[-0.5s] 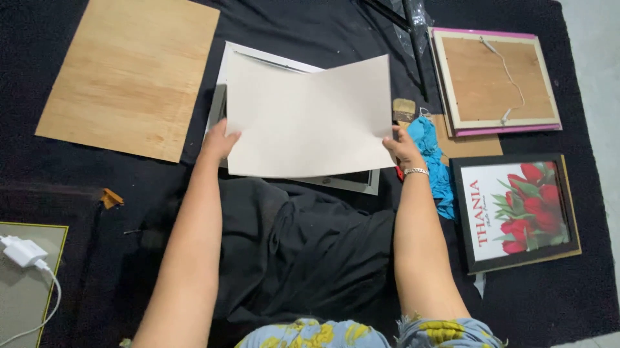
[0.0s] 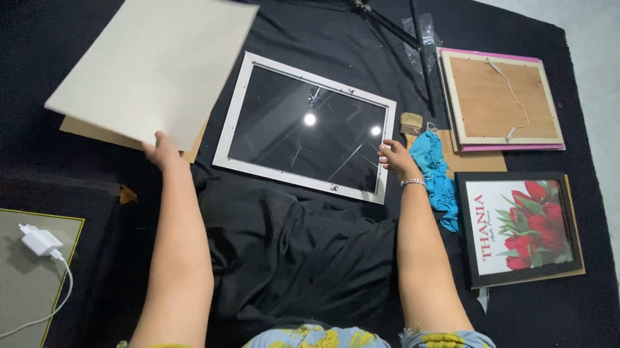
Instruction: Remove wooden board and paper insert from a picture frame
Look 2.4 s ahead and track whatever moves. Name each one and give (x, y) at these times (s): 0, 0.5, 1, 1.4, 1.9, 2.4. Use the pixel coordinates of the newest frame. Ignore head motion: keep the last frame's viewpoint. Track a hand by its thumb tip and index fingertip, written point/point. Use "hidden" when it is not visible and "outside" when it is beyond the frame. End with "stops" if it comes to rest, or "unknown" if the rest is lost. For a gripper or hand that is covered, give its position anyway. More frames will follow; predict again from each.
left hand: (156, 125)/(141, 137) (186, 135)/(149, 140) (248, 113)/(221, 101) (239, 108)/(217, 100) (229, 134)/(208, 136) (238, 138)/(212, 137)
right hand: (378, 144)/(384, 139) (355, 148)/(357, 143) (376, 136)/(369, 128) (374, 130)/(374, 125) (368, 162)/(377, 165) (370, 160)/(381, 158)

